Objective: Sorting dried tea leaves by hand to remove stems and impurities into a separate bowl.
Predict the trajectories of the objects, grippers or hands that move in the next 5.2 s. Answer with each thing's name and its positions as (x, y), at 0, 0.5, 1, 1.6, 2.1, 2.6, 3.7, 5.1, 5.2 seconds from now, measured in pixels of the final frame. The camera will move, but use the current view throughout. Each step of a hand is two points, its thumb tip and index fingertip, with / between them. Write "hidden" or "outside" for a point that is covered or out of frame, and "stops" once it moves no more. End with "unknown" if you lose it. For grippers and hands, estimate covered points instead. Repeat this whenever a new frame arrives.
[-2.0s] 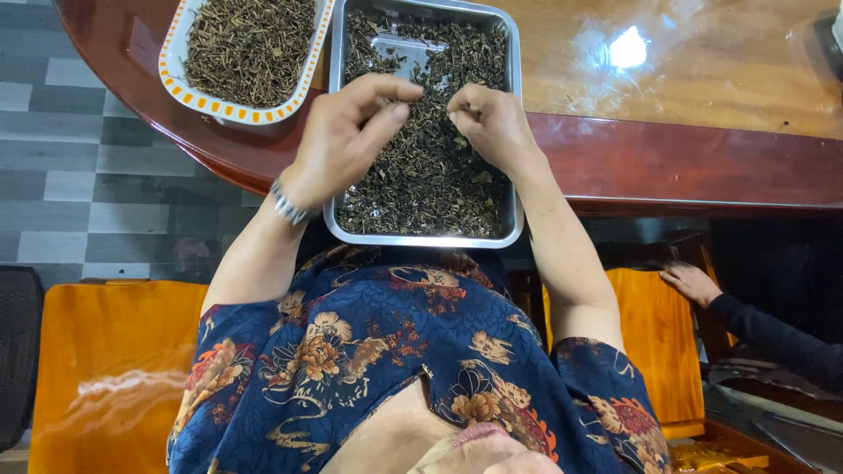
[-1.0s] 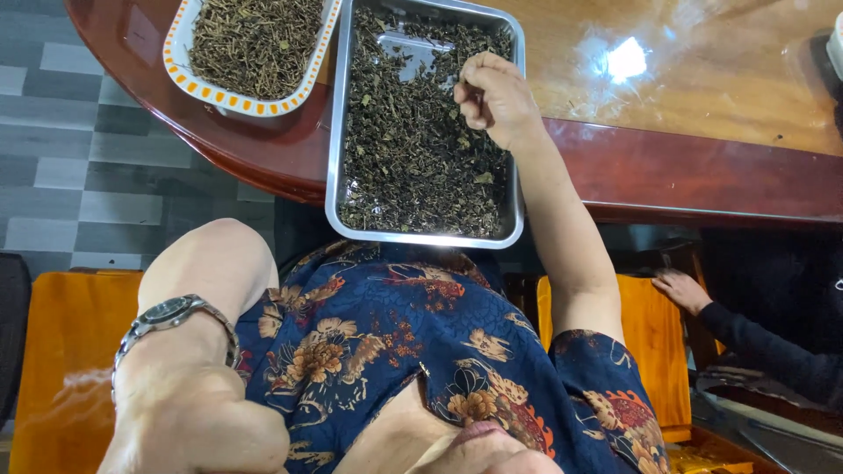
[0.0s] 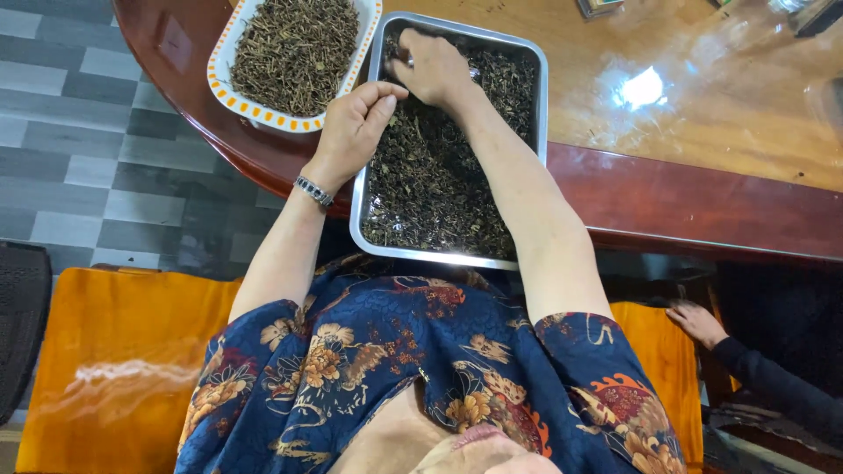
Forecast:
left hand: (393, 98)/(407, 97) (407, 102)/(415, 101) (440, 141)/(424, 137) (424, 130)/(417, 136) (448, 123)/(440, 132) (455, 122)/(449, 127) (453, 142)/(444, 144) (429, 165)/(428, 164) (430, 164)/(431, 165)
right hand: (391, 62)/(408, 60) (457, 112)/(463, 124) (446, 155)/(453, 124) (469, 150)/(493, 166) (498, 149)/(503, 151) (495, 151)/(501, 154) (495, 153)/(499, 157) (480, 153)/(475, 155) (478, 160)/(480, 155)

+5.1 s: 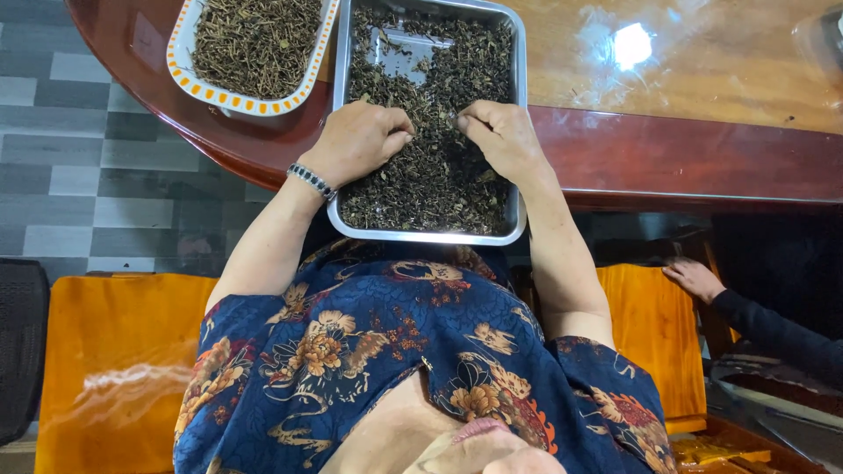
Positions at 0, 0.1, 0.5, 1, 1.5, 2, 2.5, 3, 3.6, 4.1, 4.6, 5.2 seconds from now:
small bunch of tea stems: hidden hidden hidden hidden hidden hidden hidden (392, 93) (391, 104) (390, 103) (386, 114) (374, 111)
left hand: (407, 138)/(407, 137) (408, 137)/(409, 138) (412, 137)/(408, 139) (414, 144)/(416, 142) (415, 129)/(409, 132) (429, 103)/(420, 103) (429, 105)/(421, 107) (403, 65)/(398, 73) (395, 86)/(409, 83) (423, 112)/(423, 103) (393, 96)/(394, 101) (384, 85)/(380, 94)
right hand: (459, 121)/(454, 123) (458, 128)/(460, 123) (469, 121)/(480, 118) (438, 138)/(436, 134) (452, 118)/(470, 128) (455, 122)/(462, 125) (457, 123)/(463, 127) (450, 131)/(452, 133) (419, 128)/(423, 130) (425, 102)/(430, 121) (408, 125)/(417, 109) (429, 82)/(429, 106)

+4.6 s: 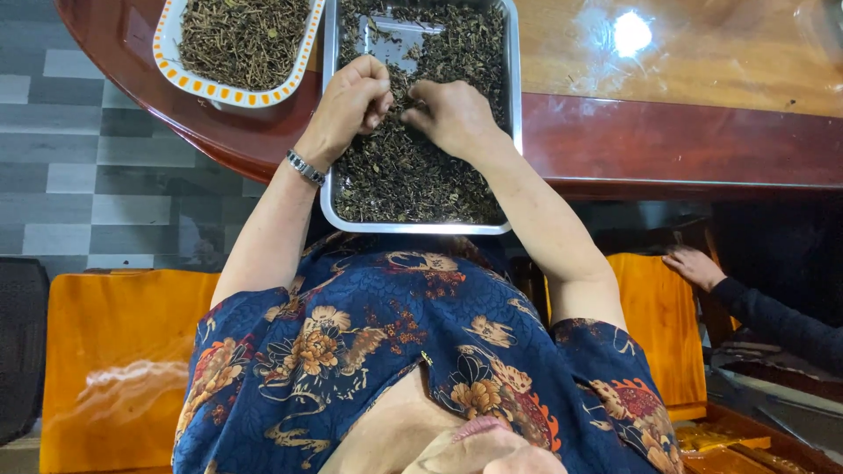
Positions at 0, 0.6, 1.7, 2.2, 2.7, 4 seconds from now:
small bunch of tea stems: (377, 105) (365, 103) (372, 91) hidden hidden (345, 102)
left hand: (384, 88)/(385, 92) (375, 76)/(370, 86) (379, 77)/(390, 81) (392, 114)/(380, 120) (398, 139)/(386, 140) (347, 73)/(356, 81)
right hand: (401, 117)/(409, 100) (420, 72)/(420, 97) (421, 85)/(413, 103) (403, 99)/(424, 106) (404, 95)/(423, 106) (423, 80)/(428, 95)

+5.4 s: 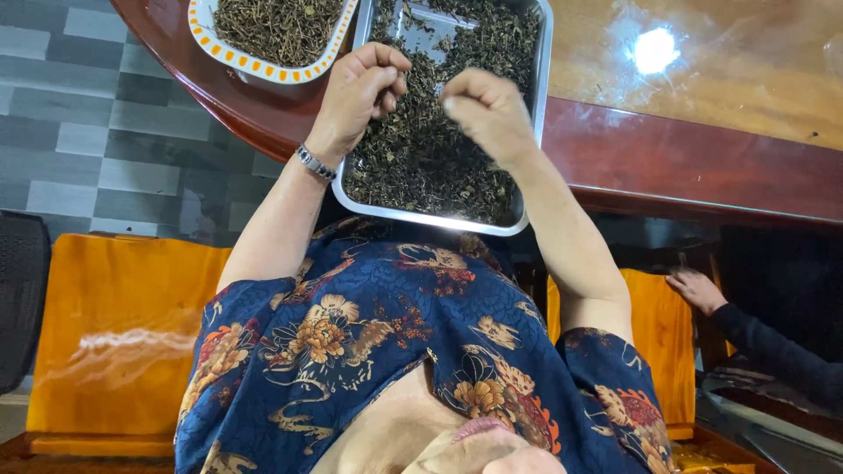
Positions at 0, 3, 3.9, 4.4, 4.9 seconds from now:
pile of dried tea leaves: (433, 149) (433, 149) (460, 125) (447, 126) (443, 136)
left hand: (391, 75)/(406, 69) outside (426, 13)/(443, 7) (423, 6)/outside (418, 1)/outside
right hand: (446, 104)/(443, 110) outside outside/(473, 22) outside/(473, 49) (436, 49)/(443, 50)

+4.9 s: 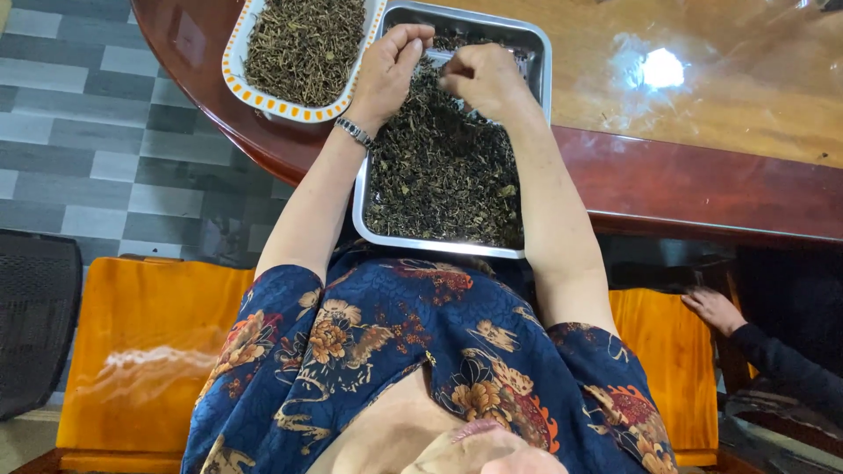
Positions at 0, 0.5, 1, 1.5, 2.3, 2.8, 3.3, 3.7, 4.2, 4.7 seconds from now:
left hand: (420, 44)/(434, 34) (426, 46)/(437, 37) (439, 65)/(444, 54) (464, 120)/(458, 110) (431, 47)/(434, 44) (417, 39)/(427, 30) (422, 47)/(434, 43) (431, 30)/(436, 33) (438, 61)/(421, 66) (435, 48)/(427, 59)
right hand: (437, 86)/(443, 87) (436, 85)/(435, 87) (457, 65)/(457, 67) (467, 47)/(476, 45) (475, 55)/(457, 53) (438, 61)/(440, 68) (455, 50)/(462, 59) (447, 68)/(449, 72) (461, 57)/(464, 56) (469, 57)/(465, 60)

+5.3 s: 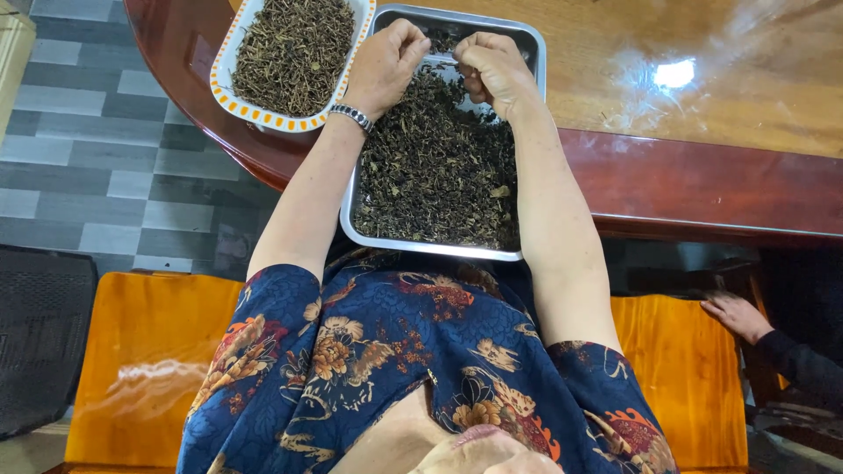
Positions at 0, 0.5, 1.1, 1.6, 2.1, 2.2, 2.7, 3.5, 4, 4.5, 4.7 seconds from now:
left hand: (427, 41)/(418, 53) (418, 22)/(407, 47) (408, 42)/(416, 47) (407, 45)/(409, 44) (415, 52)/(417, 60) (411, 44)/(416, 50) (406, 41)/(410, 34) (404, 47)/(407, 40) (420, 61)/(423, 67) (409, 44)/(412, 56) (409, 45)/(412, 56)
right hand: (457, 57)/(462, 58) (436, 76)/(437, 68) (437, 80)/(447, 91) (439, 79)/(449, 92) (442, 69)/(444, 74) (446, 66)/(445, 67) (438, 48)/(422, 40) (442, 35)/(442, 43) (460, 55)/(464, 51) (406, 99)/(405, 98) (430, 76)/(427, 81)

